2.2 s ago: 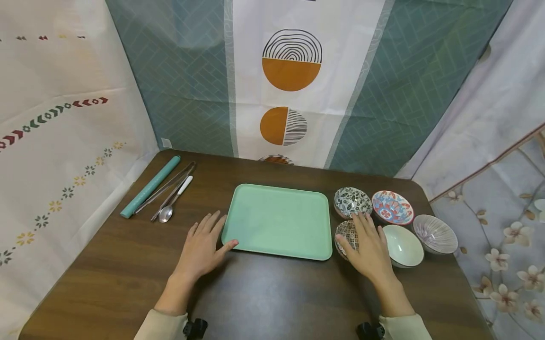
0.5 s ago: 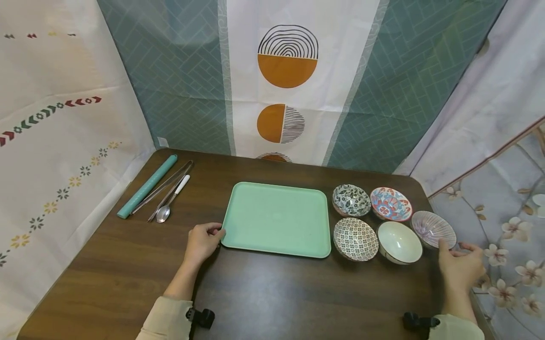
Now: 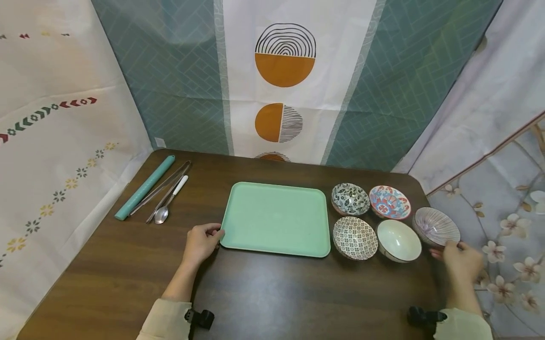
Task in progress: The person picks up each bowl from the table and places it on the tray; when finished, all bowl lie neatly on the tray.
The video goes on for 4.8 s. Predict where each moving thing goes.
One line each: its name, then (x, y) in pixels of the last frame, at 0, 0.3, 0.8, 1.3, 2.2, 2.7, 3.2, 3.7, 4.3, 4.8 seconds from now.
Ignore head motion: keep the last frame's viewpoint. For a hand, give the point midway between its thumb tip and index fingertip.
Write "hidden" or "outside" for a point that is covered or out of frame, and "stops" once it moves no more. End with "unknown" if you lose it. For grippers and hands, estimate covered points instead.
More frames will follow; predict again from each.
purple striped bowl: (436, 228) (441, 219) (407, 201) (365, 194) (304, 192) (274, 193) (253, 189) (246, 183) stops
right hand: (453, 243) (456, 233) (423, 211) (380, 199) (317, 195) (287, 196) (264, 189) (260, 195) (298, 206) (360, 205)

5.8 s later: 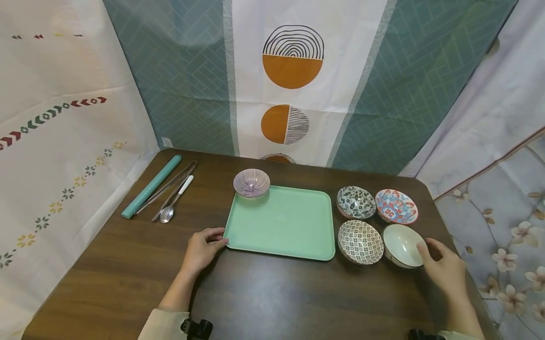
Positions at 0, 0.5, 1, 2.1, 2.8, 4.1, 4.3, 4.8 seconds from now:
cream bowl with brown rim: (404, 246) (406, 247) (409, 241) (352, 209) (291, 212) (244, 220) stops
right hand: (424, 243) (424, 245) (432, 240) (368, 203) (305, 207) (265, 210) (281, 203) (345, 189)

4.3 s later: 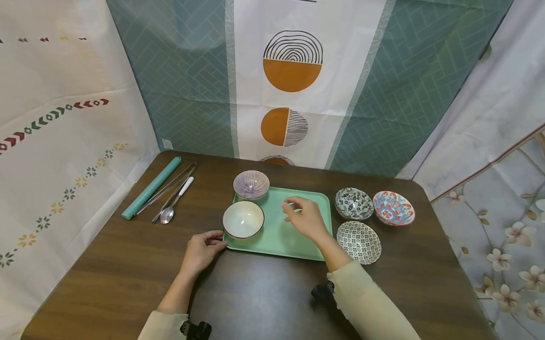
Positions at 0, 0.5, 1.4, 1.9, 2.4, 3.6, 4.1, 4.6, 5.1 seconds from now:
red and blue floral bowl: (393, 209) (393, 209) (393, 209) (393, 209) (395, 209) (322, 194) (293, 206) (285, 207) (286, 208)
right hand: (280, 204) (343, 190) (419, 211) (412, 214) (413, 217) (338, 194) (306, 203) (299, 206) (326, 188)

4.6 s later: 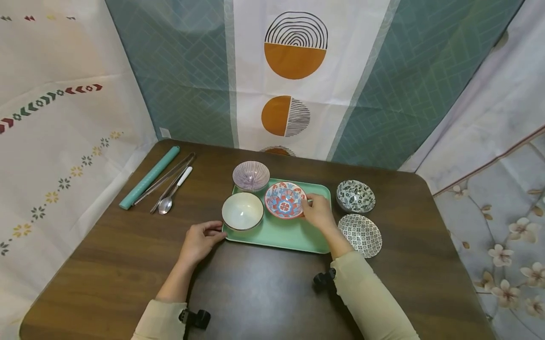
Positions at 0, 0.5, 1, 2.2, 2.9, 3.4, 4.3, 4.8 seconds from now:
dark green leaf-patterned bowl: (356, 196) (356, 196) (356, 196) (361, 186) (325, 188) stops
right hand: (299, 199) (327, 181) (373, 179) (373, 189) (338, 191) (337, 191) (365, 214) (369, 230)

